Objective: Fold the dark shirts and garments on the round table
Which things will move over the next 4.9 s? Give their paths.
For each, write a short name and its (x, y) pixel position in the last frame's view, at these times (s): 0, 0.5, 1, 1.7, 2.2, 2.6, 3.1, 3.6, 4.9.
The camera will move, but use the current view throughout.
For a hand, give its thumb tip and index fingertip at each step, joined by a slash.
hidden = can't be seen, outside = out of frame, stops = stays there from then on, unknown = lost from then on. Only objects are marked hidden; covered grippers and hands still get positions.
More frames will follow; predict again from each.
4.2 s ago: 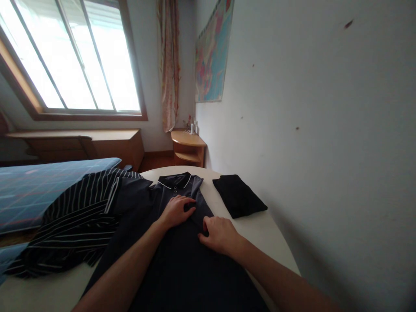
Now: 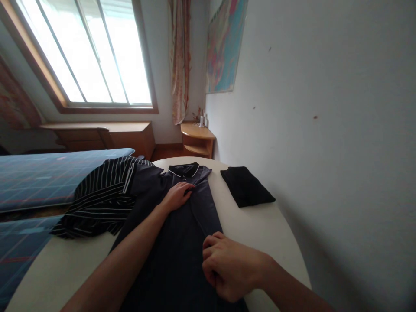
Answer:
navy polo shirt: (182, 223) (181, 228) (182, 227) (182, 219) (181, 217) (181, 216) (181, 215) (182, 215) (196, 226)
left hand: (191, 192)/(195, 188) (191, 192)/(196, 189) (190, 191)/(193, 187) (190, 190)/(197, 188) (190, 190)/(196, 186) (189, 189)/(196, 186) (190, 190)/(196, 188) (192, 192)/(199, 188) (175, 186)/(176, 176)
right hand: (220, 290)/(217, 290) outside outside (206, 176)/(206, 174) (204, 163)/(203, 162) (196, 169)/(196, 163) (203, 168)/(205, 168) (203, 175)/(201, 172) (214, 229)/(215, 207)

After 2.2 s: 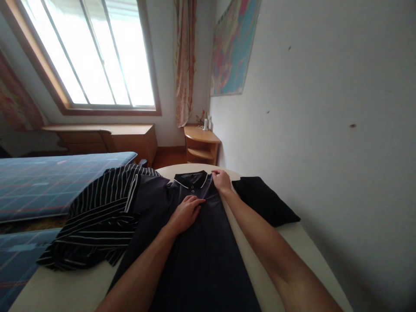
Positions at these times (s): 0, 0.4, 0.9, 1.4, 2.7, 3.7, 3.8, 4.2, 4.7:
navy polo shirt: (190, 237) (189, 236) (189, 235) (192, 236) (210, 255) (198, 237) stops
left hand: (200, 206)/(207, 201) (199, 206)/(206, 202) (200, 207)/(207, 203) (202, 208)/(209, 203) (183, 202)/(184, 190) (153, 203)/(153, 197) (153, 202)/(153, 197) (147, 201)/(148, 196) (156, 202)/(159, 189)
right hand: (214, 173)/(212, 172) (205, 179)/(204, 172) (212, 178)/(214, 177) (214, 188)/(211, 183) (235, 262)/(231, 229) (192, 179)/(190, 176) (193, 179)/(190, 177) (194, 181)/(194, 181) (179, 185)/(182, 182)

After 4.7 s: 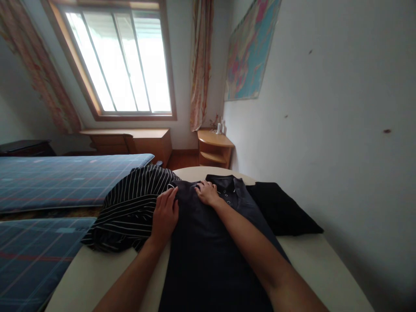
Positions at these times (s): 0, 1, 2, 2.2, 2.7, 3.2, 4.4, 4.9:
navy polo shirt: (214, 237) (216, 244) (217, 239) (216, 239) (216, 241) (217, 243) (235, 246) (236, 247)
left hand: (176, 201)/(178, 189) (180, 222)/(186, 213) (175, 219)/(182, 219) (175, 218)/(181, 216) (179, 215)/(178, 209) (185, 217)/(185, 215) (227, 238)/(239, 235) (228, 250)/(222, 224)
right hand: (195, 187)/(197, 185) (204, 197)/(203, 187) (195, 183)/(188, 180) (193, 189)/(190, 183) (198, 197)/(204, 188) (187, 193)/(193, 188) (218, 197)/(215, 184) (224, 211)/(223, 208)

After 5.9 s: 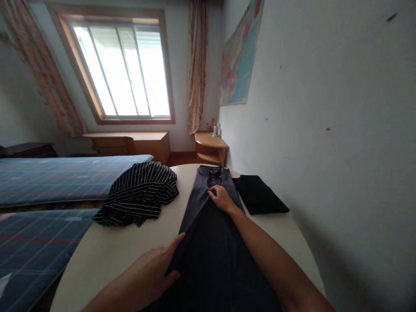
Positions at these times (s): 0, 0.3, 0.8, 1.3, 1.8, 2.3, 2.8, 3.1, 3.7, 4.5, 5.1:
left hand: (173, 275)/(183, 237) (205, 296)/(215, 291) (210, 288)/(216, 292) (216, 288)/(227, 289) outside/(240, 274) (232, 287)/(237, 285) (233, 286)/(230, 284) (230, 297)/(239, 288) (222, 273)/(239, 266) (204, 220)/(207, 202) (204, 221)/(208, 204)
right hand: (209, 192)/(209, 191) (214, 190)/(212, 189) (214, 193)/(209, 190) (217, 191)/(212, 189) (217, 192)/(213, 188) (218, 190)/(214, 191) (218, 187)/(213, 185) (217, 191)/(211, 186) (212, 195)/(212, 197) (205, 174)/(207, 175) (194, 175)/(197, 174)

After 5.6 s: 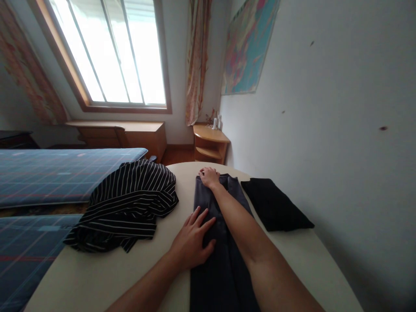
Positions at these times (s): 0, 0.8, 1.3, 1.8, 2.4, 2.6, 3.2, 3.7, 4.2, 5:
navy polo shirt: (223, 237) (225, 240) (225, 240) (223, 238) (218, 243) (215, 241) (213, 237) (213, 238) (216, 236) (224, 241)
left hand: (212, 243)/(216, 218) (227, 253)/(227, 225) (224, 248)/(224, 223) (218, 243)/(221, 219) (213, 263)/(230, 240) (209, 263)/(229, 241) (211, 266)/(230, 240) (211, 264)/(229, 237) (222, 232)/(225, 216) (217, 241)/(225, 239)
right hand: (200, 172)/(201, 172) (211, 188)/(209, 187) (213, 197)/(210, 192) (221, 225)/(224, 208) (241, 199)/(236, 197) (244, 185)/(240, 185) (237, 179)/(235, 181) (237, 178)/(233, 178) (229, 200)/(225, 197) (223, 237)/(227, 236)

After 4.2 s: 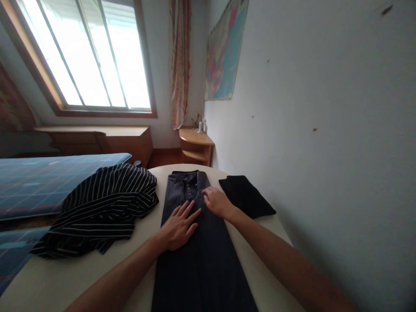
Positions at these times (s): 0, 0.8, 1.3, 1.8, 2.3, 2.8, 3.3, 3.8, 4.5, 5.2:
navy polo shirt: (192, 229) (199, 233) (198, 235) (198, 235) (196, 233) (193, 238) (193, 242) stops
left hand: (197, 225)/(202, 210) (192, 232)/(200, 230) (193, 232)/(197, 231) (196, 238)/(202, 232) (198, 244)/(201, 222) (189, 282)/(193, 245) (186, 293)/(198, 266) (192, 296)/(196, 295) (184, 297)/(193, 286) (182, 290)/(189, 249)
right hand: (205, 195)/(202, 194) (198, 229)/(203, 228) (203, 230)/(204, 234) (205, 236)/(200, 230) (200, 238)/(199, 219) (194, 244)/(194, 224) (195, 263)/(193, 234) (202, 283)/(192, 256) (198, 299)/(184, 254) outside/(186, 246)

